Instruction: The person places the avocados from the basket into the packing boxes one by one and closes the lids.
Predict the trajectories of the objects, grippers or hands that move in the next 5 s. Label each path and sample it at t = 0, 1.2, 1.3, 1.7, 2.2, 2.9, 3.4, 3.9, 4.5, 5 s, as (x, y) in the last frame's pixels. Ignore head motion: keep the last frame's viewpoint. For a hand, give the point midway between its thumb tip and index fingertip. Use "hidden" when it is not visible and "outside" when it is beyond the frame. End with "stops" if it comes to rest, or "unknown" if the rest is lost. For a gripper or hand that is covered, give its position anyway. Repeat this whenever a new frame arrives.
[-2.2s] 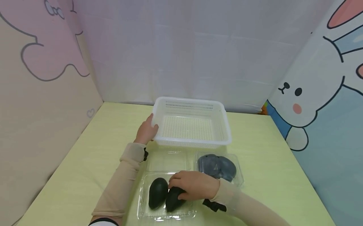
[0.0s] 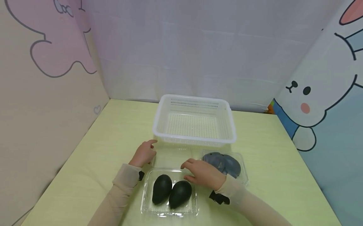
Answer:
clear plastic clamshell box: (171, 181) (170, 187) (170, 187) (170, 182) (171, 181) (173, 180) (174, 177) (173, 175) (173, 171) (173, 178)
left hand: (154, 146) (151, 149) (151, 149) (151, 146) (153, 144) (152, 143) (151, 142) (151, 141) (148, 143) (147, 159)
right hand: (182, 173) (181, 181) (181, 181) (181, 179) (184, 178) (184, 178) (199, 144) (194, 140) (194, 143) (196, 162)

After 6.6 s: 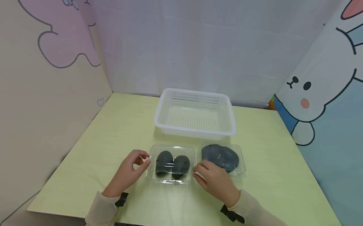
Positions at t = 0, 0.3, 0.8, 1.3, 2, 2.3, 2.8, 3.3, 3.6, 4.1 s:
left hand: (149, 160) (149, 164) (149, 168) (149, 168) (149, 168) (148, 168) (147, 168) stops

